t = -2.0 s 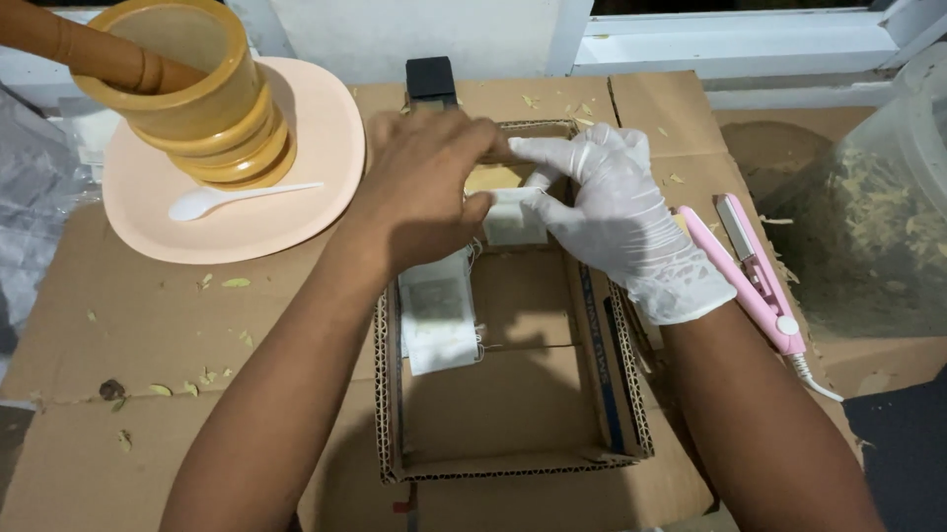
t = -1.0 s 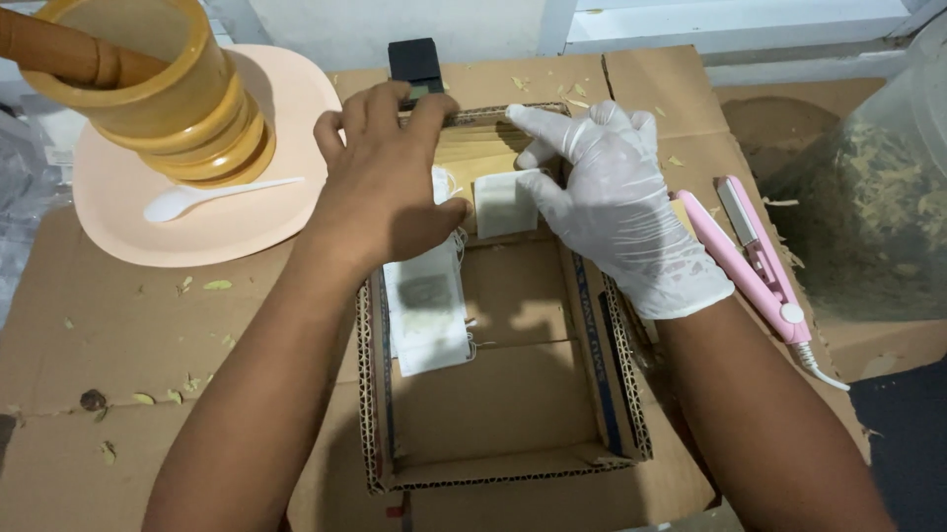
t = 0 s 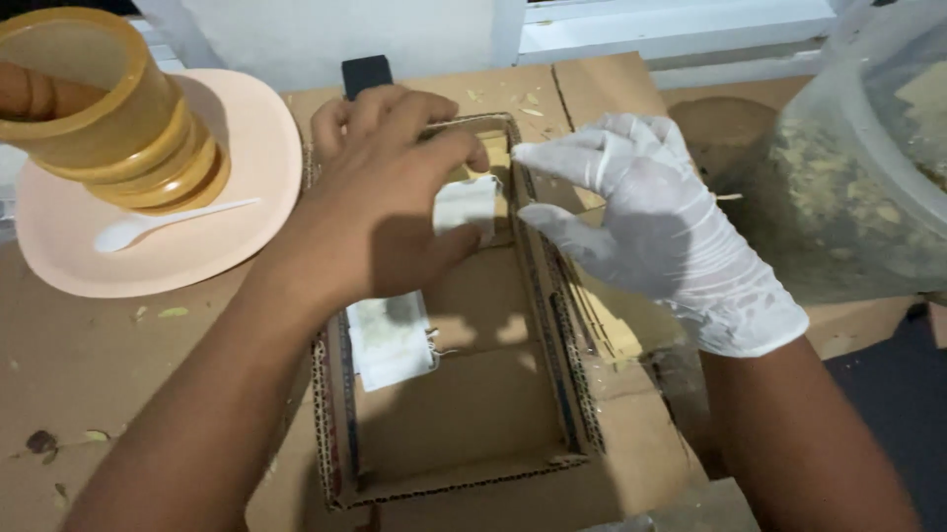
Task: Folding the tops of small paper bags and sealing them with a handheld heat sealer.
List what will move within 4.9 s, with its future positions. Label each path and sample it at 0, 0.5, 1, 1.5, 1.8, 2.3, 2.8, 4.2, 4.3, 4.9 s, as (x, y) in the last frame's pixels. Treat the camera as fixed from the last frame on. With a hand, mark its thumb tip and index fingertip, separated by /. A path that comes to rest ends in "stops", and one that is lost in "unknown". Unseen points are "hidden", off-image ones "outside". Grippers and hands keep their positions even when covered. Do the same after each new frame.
pink handheld heat sealer: (717, 253) (753, 249) (733, 244) (779, 204) (747, 155) (543, 132) (517, 163) (495, 180) (492, 179) (488, 187)
small white tea bag: (466, 207) (466, 207) (466, 207) (466, 207) (466, 207) (466, 207) (454, 216) (445, 212) stops
left hand: (480, 239)/(481, 171) (677, 283)/(686, 243) (710, 295)/(686, 259) (666, 194)/(710, 209) (648, 179)/(657, 177) (436, 215)/(437, 143) (415, 192)/(426, 196) (421, 211)/(414, 214) (421, 207)/(419, 208) (420, 210)/(413, 222)
right hand: (529, 219)/(521, 155) (712, 204)/(725, 174) (697, 270)/(715, 224) (735, 218)/(760, 171) (677, 184)/(718, 162) (544, 164)/(515, 83) (526, 189)/(503, 124) (505, 195)/(486, 151) (502, 197)/(482, 148) (496, 201)/(478, 158)

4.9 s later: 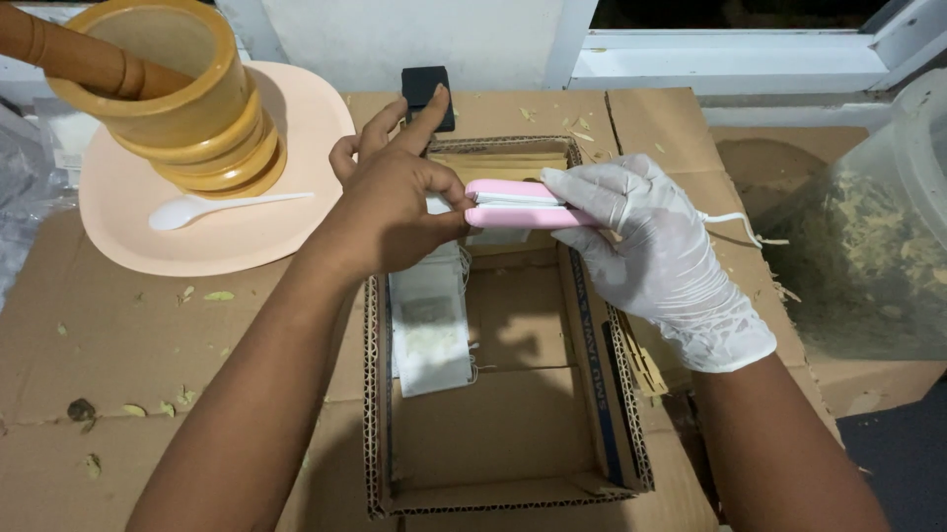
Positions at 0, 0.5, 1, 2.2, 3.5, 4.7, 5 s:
left hand: (477, 222)/(470, 233) (478, 225)/(474, 227) (480, 231)/(471, 232) (505, 221)/(488, 190) (501, 226)/(488, 187) stops
right hand: (556, 222)/(549, 179) (557, 222)/(551, 176) (555, 222)/(550, 179) (527, 206)/(525, 163) (514, 220)/(524, 171) (531, 214)/(524, 180) (534, 217)/(523, 183)

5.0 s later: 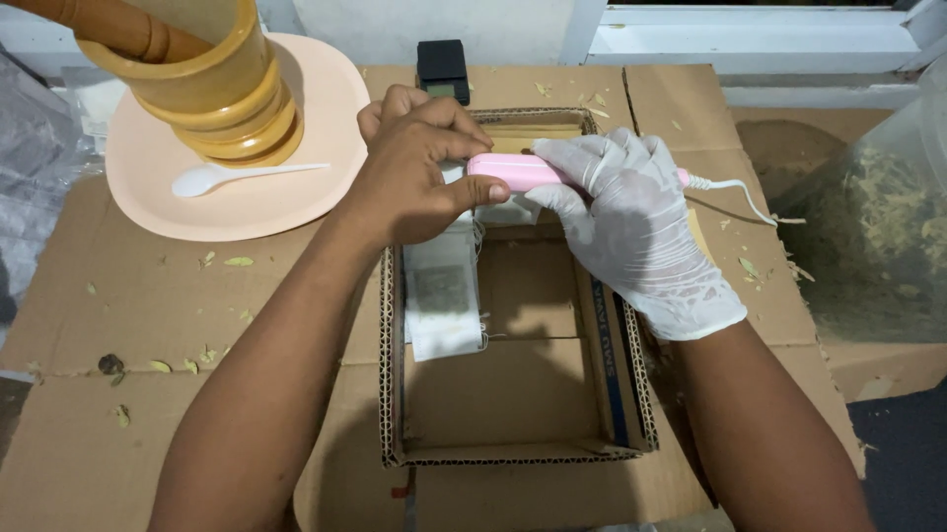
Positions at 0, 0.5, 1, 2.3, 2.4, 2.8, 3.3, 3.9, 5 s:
right hand: (549, 185)/(539, 151) (548, 179)/(543, 149) (532, 185)/(536, 132) (526, 195)/(535, 132) stops

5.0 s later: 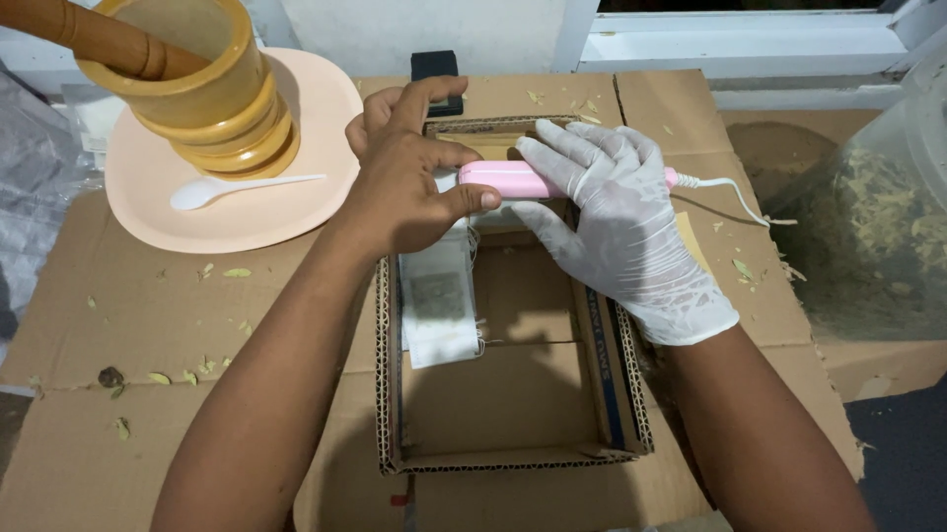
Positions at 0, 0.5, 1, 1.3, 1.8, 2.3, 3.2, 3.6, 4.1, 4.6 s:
pink handheld heat sealer: (556, 180) (556, 179) (562, 184) (561, 183) (564, 185) (563, 184) (559, 174) (575, 154) (635, 164) (777, 219)
small white tea bag: (499, 216) (500, 216) (509, 219) (509, 216) (513, 216) (514, 215) (525, 216) (515, 215) (534, 213) (534, 213)
left hand: (506, 202)/(491, 169) (507, 203)/(495, 175) (511, 205)/(498, 185) (513, 210)/(491, 192) (502, 216)/(483, 199) (495, 211)/(484, 202) (497, 209)/(482, 202) (501, 210)/(481, 189) (604, 171)/(615, 65) (769, 269)/(765, 205)
right hand: (515, 206)/(524, 144) (523, 196)/(527, 145) (550, 197)/(533, 162) (530, 195)/(528, 173) (545, 192)/(533, 168) (542, 190)/(540, 161) (549, 191)/(547, 142) (556, 178)/(569, 122) (596, 197)/(636, 181) (745, 258)/(801, 258)

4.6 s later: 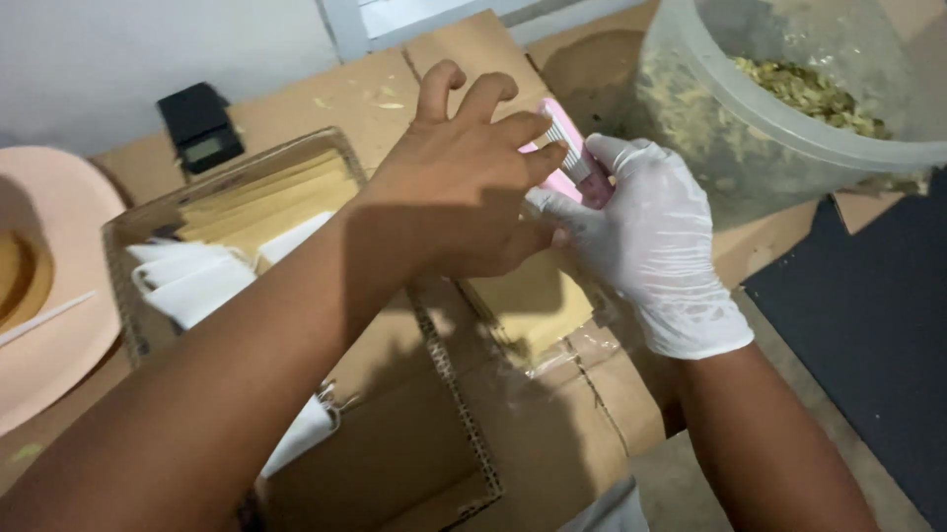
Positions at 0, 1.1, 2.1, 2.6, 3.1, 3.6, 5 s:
pink handheld heat sealer: (574, 170) (536, 210) (542, 218) (429, 285) stops
tan kraft paper pouch: (528, 299) (528, 299) (493, 288) (508, 210) (274, 209) (205, 280) (178, 229)
left hand: (567, 237)/(551, 162) (474, 276)/(478, 192) (444, 207)/(456, 223) (456, 130)/(462, 108) (182, 190)/(106, 176) (206, 307)/(153, 181) (179, 233)/(48, 126)
right hand: (560, 220)/(606, 205) (510, 217)/(572, 229) (520, 226)/(529, 200) (568, 167)/(549, 132) (367, 168)/(342, 76) (218, 221)/(158, 107) (241, 209)/(201, 159)

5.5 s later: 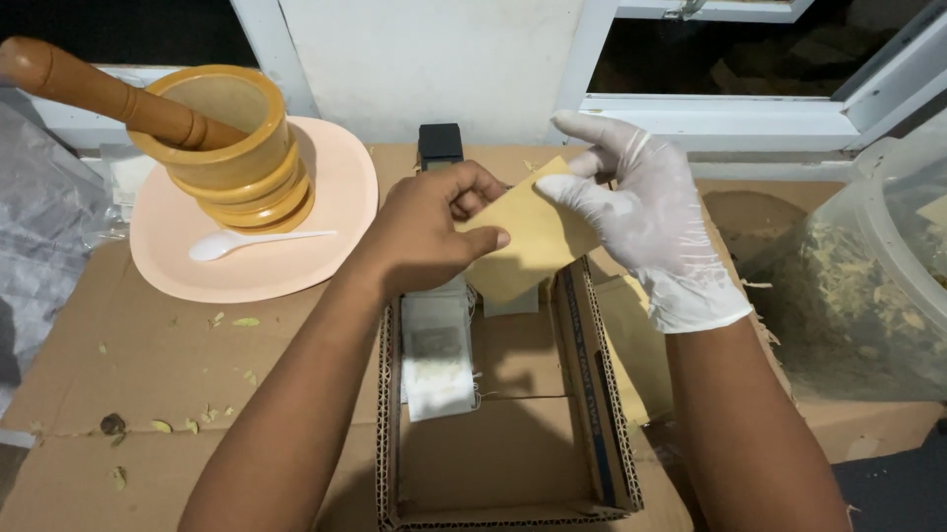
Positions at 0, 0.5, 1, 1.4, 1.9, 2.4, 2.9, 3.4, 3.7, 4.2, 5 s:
tan kraft paper pouch: (525, 236) (504, 245) (513, 224) (503, 228) (498, 222) (496, 213) (509, 202) (504, 205) (497, 195) stops
left hand: (496, 240)/(503, 201) (499, 229)/(487, 197) (514, 268)/(536, 167) (506, 270)/(526, 184) (499, 262)/(509, 183) (507, 255)/(518, 151) (498, 259)/(517, 132) (503, 272)/(512, 140) (504, 266)/(490, 140) (499, 262)/(479, 133) (489, 262)/(483, 148)
right hand: (541, 177)/(558, 119) (546, 201)/(541, 140) (550, 204)/(539, 147) (523, 204)/(532, 153) (524, 194)/(535, 131) (520, 192)/(531, 109) (528, 187)/(545, 130) (519, 199)/(526, 134) (498, 228)/(542, 101) (515, 201)/(546, 101) (504, 202)/(554, 91)

